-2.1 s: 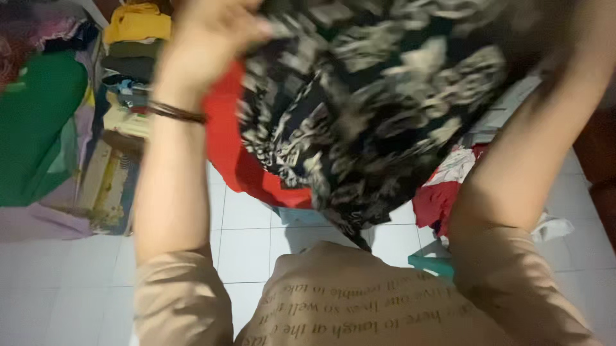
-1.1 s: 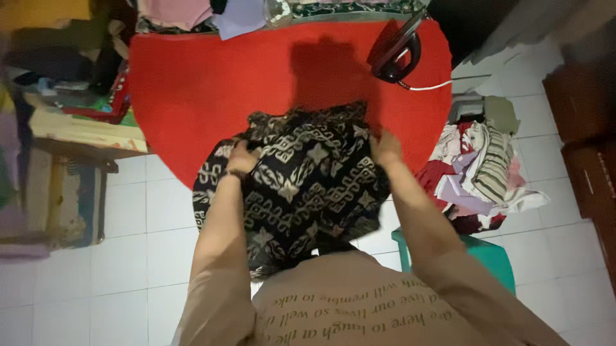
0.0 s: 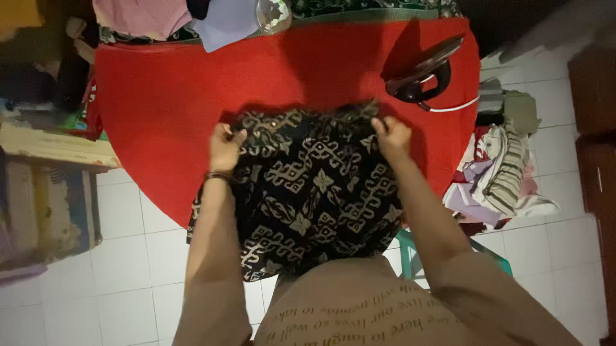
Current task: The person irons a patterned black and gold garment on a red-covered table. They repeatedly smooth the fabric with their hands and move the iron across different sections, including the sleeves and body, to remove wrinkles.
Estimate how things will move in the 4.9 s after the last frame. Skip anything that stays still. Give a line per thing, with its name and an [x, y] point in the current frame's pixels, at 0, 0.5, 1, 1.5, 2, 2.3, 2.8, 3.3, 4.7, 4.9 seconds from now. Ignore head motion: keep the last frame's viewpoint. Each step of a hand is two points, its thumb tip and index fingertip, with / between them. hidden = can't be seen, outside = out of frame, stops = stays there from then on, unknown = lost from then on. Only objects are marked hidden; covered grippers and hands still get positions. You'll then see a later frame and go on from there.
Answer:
black and gold patterned garment: [303, 187] [304, 189] [303, 194] [301, 192] [306, 192] [306, 186] [309, 183] [308, 181] [341, 168] [341, 168]
black and white clothes iron: [424, 75] [430, 74] [349, 138] [378, 95] [410, 72] [428, 78] [451, 60] [469, 35] [531, 66] [515, 62]
red table cover cloth: [284, 96] [284, 96] [284, 96] [284, 96] [284, 96] [284, 96] [284, 96] [284, 96] [343, 79] [305, 80]
left hand: [244, 130]/[233, 131] [247, 142]/[237, 142] [238, 135]/[230, 136] [227, 138]/[219, 137] [229, 154]/[211, 152] [232, 156]/[214, 152] [230, 155]/[215, 152] [228, 156]/[213, 151] [378, 21]/[369, 23] [411, 49]/[410, 42]
right hand: [373, 119]/[385, 125] [423, 96]/[447, 88] [363, 136]/[375, 122] [402, 95]/[410, 87] [416, 89]/[423, 82] [426, 109]/[434, 103] [442, 98]/[446, 91] [430, 81]/[450, 77] [492, 141]/[500, 133] [474, 152]/[475, 142]

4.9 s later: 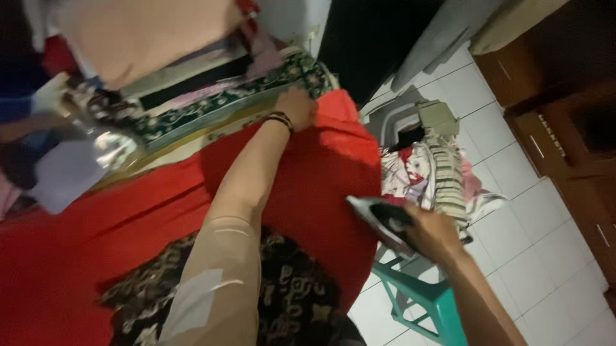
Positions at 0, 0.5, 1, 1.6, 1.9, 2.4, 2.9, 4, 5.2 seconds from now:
black and gold patterned garment: [274, 293] [274, 293] [274, 293] [226, 340] outside outside [226, 340] [243, 327] [238, 321]
black and white clothes iron: [387, 224] [376, 225] [345, 213] [320, 152] [297, 206] [270, 192] [294, 159] [354, 167] [362, 204]
red table cover cloth: [197, 197] [275, 196] [187, 227] stops
left hand: [310, 119]/[307, 110] [324, 72]/[338, 62] [265, 114]/[269, 96] [192, 283]/[160, 273] [193, 293]/[159, 285] [175, 306]/[149, 298] [186, 273]/[165, 263] [222, 239]/[207, 221] [211, 268]/[190, 252]
right hand: [408, 226]/[406, 212] [387, 229]/[389, 212] [363, 222]/[363, 208] [340, 155]/[338, 143] [310, 195]/[310, 187] [287, 182]/[287, 171] [302, 160]/[308, 144] [355, 173]/[376, 159] [376, 199]/[380, 190]

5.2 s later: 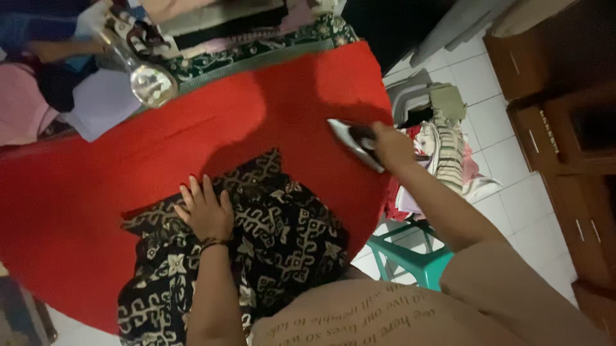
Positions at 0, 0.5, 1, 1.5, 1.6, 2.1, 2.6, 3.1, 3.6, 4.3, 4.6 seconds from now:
black and gold patterned garment: [245, 240] [246, 238] [251, 237] [251, 238] [253, 236] [249, 242] [254, 251] [233, 257] [231, 250] [237, 258] [235, 258]
black and white clothes iron: [359, 144] [343, 109] [362, 76] [297, 129] [310, 114] [350, 81] [351, 95] [340, 117] [292, 149] [252, 186] [279, 140]
left hand: [223, 191]/[205, 177] [215, 188]/[190, 180] [222, 188]/[192, 183] [223, 189]/[192, 184] [222, 189]/[192, 184] [223, 188]/[192, 183] [247, 186]/[188, 191] [287, 189]/[267, 165] [150, 230]/[110, 243] [139, 235]/[134, 240] [138, 241]/[136, 246]
right hand: [372, 139]/[375, 132] [363, 111]/[366, 105] [376, 66]/[380, 59] [310, 129]/[312, 115] [329, 116]/[334, 103] [366, 78]/[371, 70] [367, 87]/[369, 79] [349, 105]/[358, 95] [310, 143]/[310, 131] [267, 177]/[266, 169] [288, 135]/[287, 125]

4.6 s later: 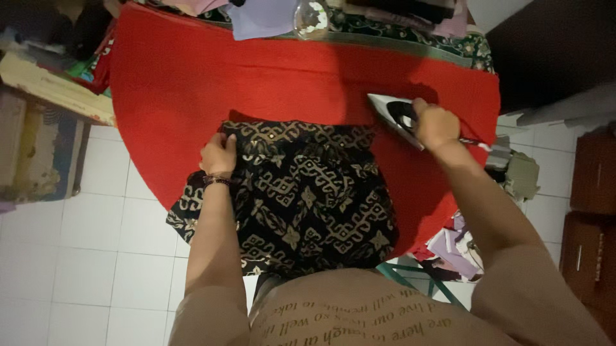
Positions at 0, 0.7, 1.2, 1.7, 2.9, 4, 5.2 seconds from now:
black and white clothes iron: [398, 118] [299, 128] [255, 115] [258, 118] [323, 135] [367, 137] [337, 140]
left hand: [234, 136]/[227, 140] [227, 164]/[215, 165] [217, 163]/[219, 168] [221, 171]/[218, 171] [217, 168]/[215, 172] [214, 167]/[214, 173] [189, 153]/[209, 168]
right hand: [410, 117]/[414, 109] [316, 123]/[318, 120] [272, 104]/[266, 101] [273, 105]/[270, 101] [330, 131]/[330, 123] [383, 137]/[378, 125] [354, 139]/[349, 133]

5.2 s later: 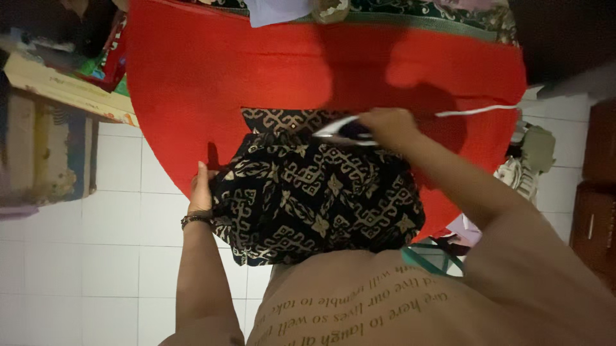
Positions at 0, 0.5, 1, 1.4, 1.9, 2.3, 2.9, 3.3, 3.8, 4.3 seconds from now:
black and gold patterned garment: [318, 187] [306, 191] [317, 189] [309, 193] [319, 185] [314, 189] [318, 182] [306, 183] [291, 170] [317, 163]
black and white clothes iron: [349, 131] [272, 128] [369, 129] [249, 122] [401, 129] [286, 124] [382, 117] [440, 68] [471, 46] [471, 46]
left hand: [200, 162]/[221, 173] [194, 163]/[221, 173] [200, 159]/[225, 171] [201, 156]/[229, 168] [206, 155]/[231, 169] [208, 154]/[233, 167] [226, 141]/[201, 148] [333, 135]/[318, 110] [334, 141]/[336, 143] [260, 116]/[292, 96]
right hand: [367, 128]/[361, 122] [288, 119]/[281, 113] [384, 125]/[380, 118] [262, 112]/[256, 107] [406, 133]/[410, 120] [296, 122]/[294, 113] [389, 118]/[393, 111] [452, 63]/[464, 50] [372, 165]/[378, 156] [365, 161]/[373, 150]

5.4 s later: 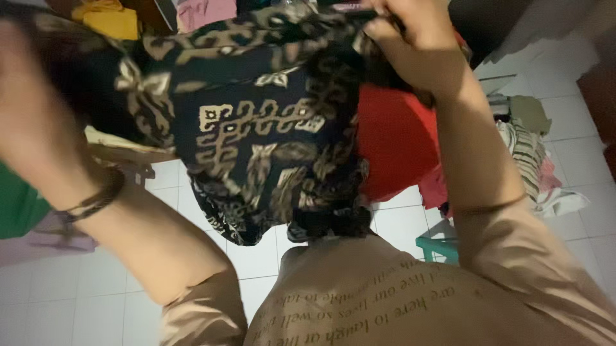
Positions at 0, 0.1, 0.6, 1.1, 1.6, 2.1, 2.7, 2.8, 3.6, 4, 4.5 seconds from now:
black and gold patterned garment: [269, 125] [288, 142] [264, 128] [263, 127] [310, 129] [283, 144] [255, 140] [259, 134] [294, 130] [290, 145] [283, 147]
black and white clothes iron: [408, 49] [408, 49] [408, 49] [408, 49] [408, 49] [408, 49] [408, 49] [408, 49] [408, 49] [414, 62] [465, 75]
left hand: [29, 31]/[39, 18] [210, 58]/[193, 36] [160, 25]/outside [86, 79]/[82, 63] [164, 75]/[148, 64] [231, 179]/[186, 169] [318, 78]/[310, 50] [323, 77]/[314, 51] [361, 67]/[347, 56] [358, 115]/[354, 110] [362, 116]/[356, 107]
right hand: [369, 25]/[369, 17] [328, 14]/[324, 12] [333, 126]/[328, 137] [439, 80]/[424, 70] outside [398, 149]/[407, 154] [385, 190]/[391, 187] [388, 195]/[391, 194] [452, 142]/[455, 145] [403, 72]/[414, 46] [466, 90]/[480, 85]

